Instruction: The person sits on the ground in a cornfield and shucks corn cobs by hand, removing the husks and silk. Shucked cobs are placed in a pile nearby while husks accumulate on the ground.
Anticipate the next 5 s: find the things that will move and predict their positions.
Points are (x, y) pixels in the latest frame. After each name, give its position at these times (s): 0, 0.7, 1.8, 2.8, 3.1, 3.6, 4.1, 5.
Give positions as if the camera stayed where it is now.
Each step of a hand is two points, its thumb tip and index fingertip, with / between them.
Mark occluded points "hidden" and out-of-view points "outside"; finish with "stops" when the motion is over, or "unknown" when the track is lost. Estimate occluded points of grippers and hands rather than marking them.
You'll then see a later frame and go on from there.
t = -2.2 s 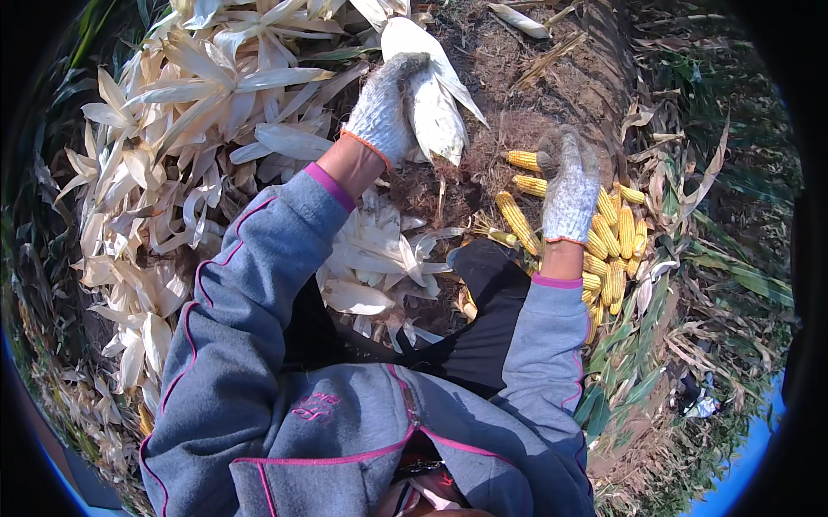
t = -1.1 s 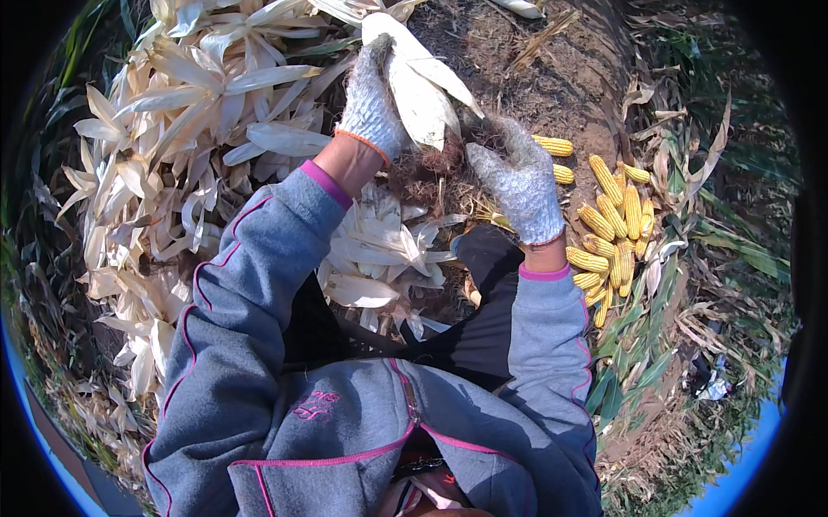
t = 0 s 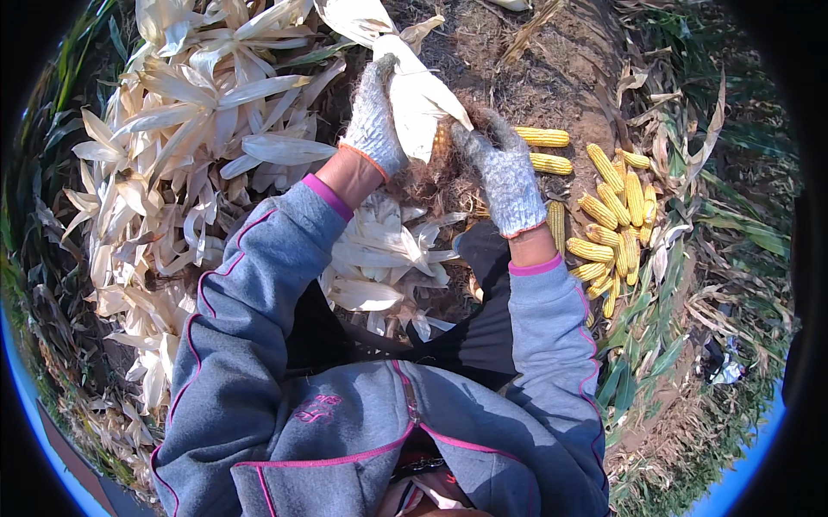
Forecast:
yellow corn cob: (419, 110) (466, 128) (470, 187) (453, 136) (449, 164) (418, 121) (414, 134) (430, 127)
pale corn husk bunch: (411, 80) (494, 72) (530, 74) (441, 13) (494, 64) (428, 43) (401, 54) (437, 32)
left hand: (396, 58)/(425, 66) (480, 140)/(490, 121) (465, 237)/(466, 179) (469, 115)/(474, 112) (478, 161)/(475, 123) (431, 86)/(433, 83) (397, 79)/(420, 76) (435, 92)/(443, 97)
right hand: (459, 135)/(457, 113) (506, 105)/(504, 100) (612, 97)/(617, 100) (496, 109)/(500, 100) (557, 93)/(557, 86) (490, 111)/(507, 97) (455, 132)/(454, 126) (486, 154)/(491, 132)

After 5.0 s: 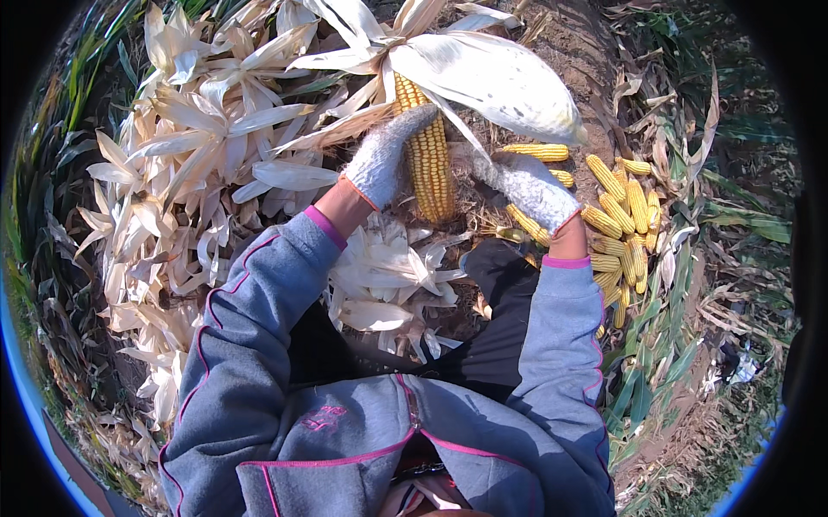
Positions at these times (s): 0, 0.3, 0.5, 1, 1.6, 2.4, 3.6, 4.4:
yellow corn cob: (426, 149) (408, 135) (401, 150) (447, 127) (415, 229) (415, 173) (625, 283) hidden
pale corn husk bunch: (427, 58) (381, 57) (339, 56) (441, 34) (432, 179) (392, 61) (191, 164) (191, 164)
white corn husk: (379, 158) (379, 158) (379, 158) (379, 158) (379, 158) (379, 158) (379, 158) (400, 166)
left hand: (428, 116)/(437, 120) (394, 87)/(404, 85) (375, 92)/(366, 66) (392, 82)/(399, 71) (336, 98)/(343, 78) (397, 113)/(403, 108) (249, 51)/(267, 36) (379, 168)/(385, 158)
right hand: (481, 172)/(486, 150) (405, 207)/(418, 180) (411, 225)/(413, 196) (433, 164)/(444, 146) (400, 223)/(408, 213) (421, 228)/(450, 187) (636, 277)/(641, 263) (486, 350)/(489, 351)

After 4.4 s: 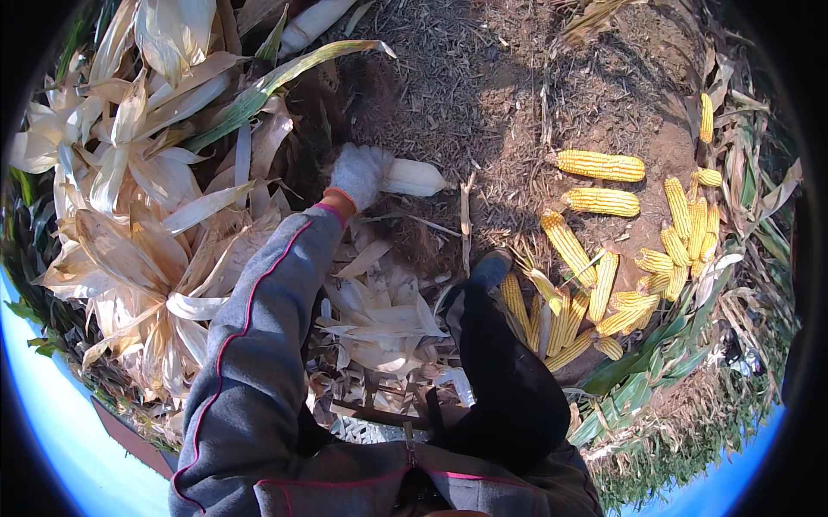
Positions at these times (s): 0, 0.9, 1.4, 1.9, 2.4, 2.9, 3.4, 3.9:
small folding stool: (386, 420) hidden hidden (650, 320) (652, 264) (369, 102) (419, 56) (419, 56)
left hand: (374, 180)/(381, 162) (286, 352)/(284, 320) (97, 320)/(104, 277) unknown
right hand: (499, 377)/(503, 372) (489, 455)/(493, 447) (566, 446)/(566, 436) (615, 429)/(611, 422) (598, 407)/(591, 401) (504, 160)/(511, 185) outside outside

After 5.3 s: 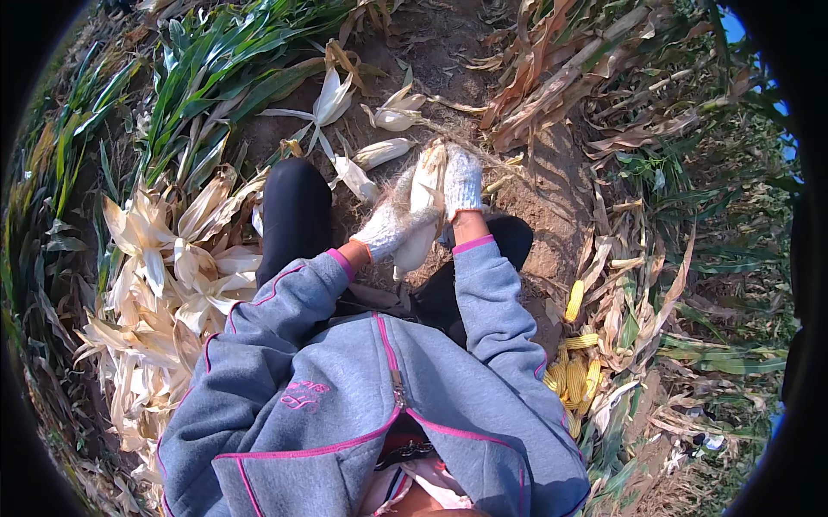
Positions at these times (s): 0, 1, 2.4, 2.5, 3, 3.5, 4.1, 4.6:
yellow corn cob: (426, 194) (362, 119) (415, 121) (415, 120) (417, 115) (420, 126) (417, 136) (452, 132)
pale corn husk bunch: (422, 213) (367, 142) (387, 165) (389, 164) (389, 160) (394, 160) (395, 174) (405, 152)
left hand: (432, 211)/(417, 167) (345, 67)/(353, 75) (405, 99)/(403, 93) (415, 100)/(413, 91) (418, 96)/(422, 86) (409, 98)/(410, 96) (418, 104)/(413, 105) (406, 106)/(407, 106)
right hand: (446, 148)/(438, 144) (413, 207)/(406, 208) (411, 127)/(427, 122) (410, 126)/(432, 120) (416, 122)/(438, 115) (419, 125)/(432, 127) (424, 120)/(432, 118) (488, 105)/(476, 107)

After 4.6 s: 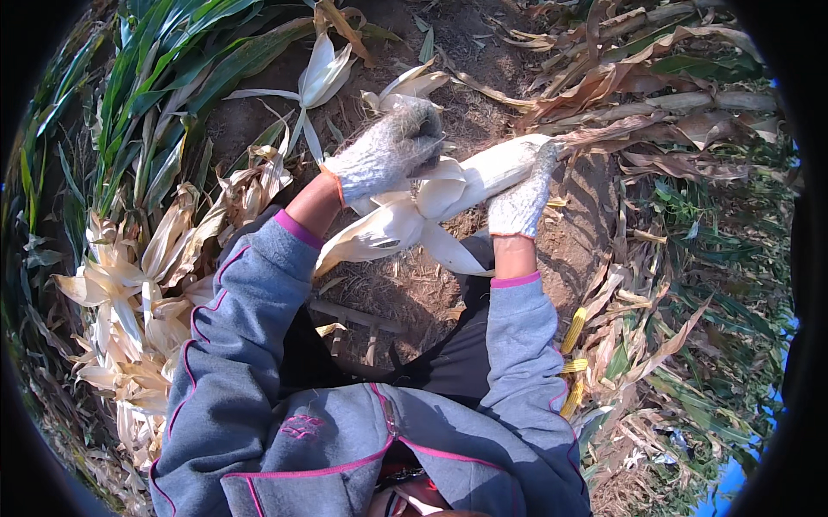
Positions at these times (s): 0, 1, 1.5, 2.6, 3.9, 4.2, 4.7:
yellow corn cob: (489, 173) (481, 169) (437, 138) (474, 159) (418, 186) (428, 231) (405, 165)
pale corn husk bunch: (420, 209) (407, 236) (415, 229) (394, 224) (450, 106) (450, 152) (362, 89)
left hand: (431, 149)/(432, 144) (465, 221)/(461, 176) (440, 137)/(441, 132) (445, 148)/(445, 137) (432, 168)/(443, 147) (451, 206)/(457, 204) (403, 100)/(413, 104)
right hand: (550, 153)/(529, 139) (536, 143)/(516, 127) (518, 146)/(502, 136) (462, 154)/(475, 135) (463, 171)/(463, 148) (451, 180)/(459, 155) (388, 217)/(420, 160)

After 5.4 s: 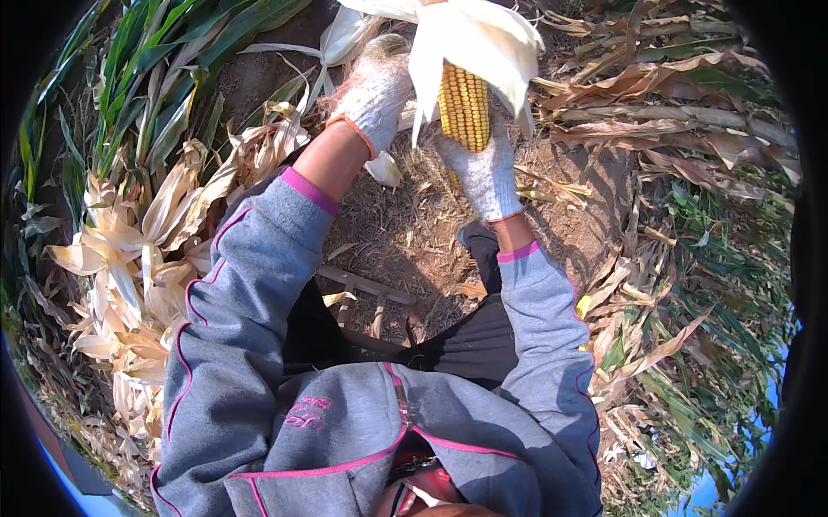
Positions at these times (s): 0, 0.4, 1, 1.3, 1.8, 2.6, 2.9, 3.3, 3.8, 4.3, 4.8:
yellow corn cob: (463, 97) (517, 56) (430, 160) (449, 203) (428, 241) (395, 325) (401, 350) (423, 376) (416, 386) (389, 378) (413, 374)
pale corn husk bunch: (466, 32) (592, 53) (454, 86) (469, 93) (431, 97) (499, 178) (531, 201) (637, 284) (634, 199) hidden hidden
left hand: (421, 58)/(419, 44) (354, 34)/(365, 27) (400, 69)/(388, 55) (446, 145)/(436, 115) (419, 116)/(424, 118) (409, 322)/(427, 295) (428, 365)/(436, 315) (445, 387)/(459, 335) (428, 394)/(442, 342) (408, 391)/(425, 335) (414, 381)/(442, 347)
right hand: (436, 134)/(471, 109) (464, 85)/(495, 73) (419, 171)/(420, 169) (431, 223)/(436, 209) (419, 289)/(456, 246) (460, 249)/(456, 222) (485, 256)/(464, 235) (567, 280)/(545, 268) (597, 189)/(589, 179) (481, 277)/(460, 226) (549, 259)/(532, 291)

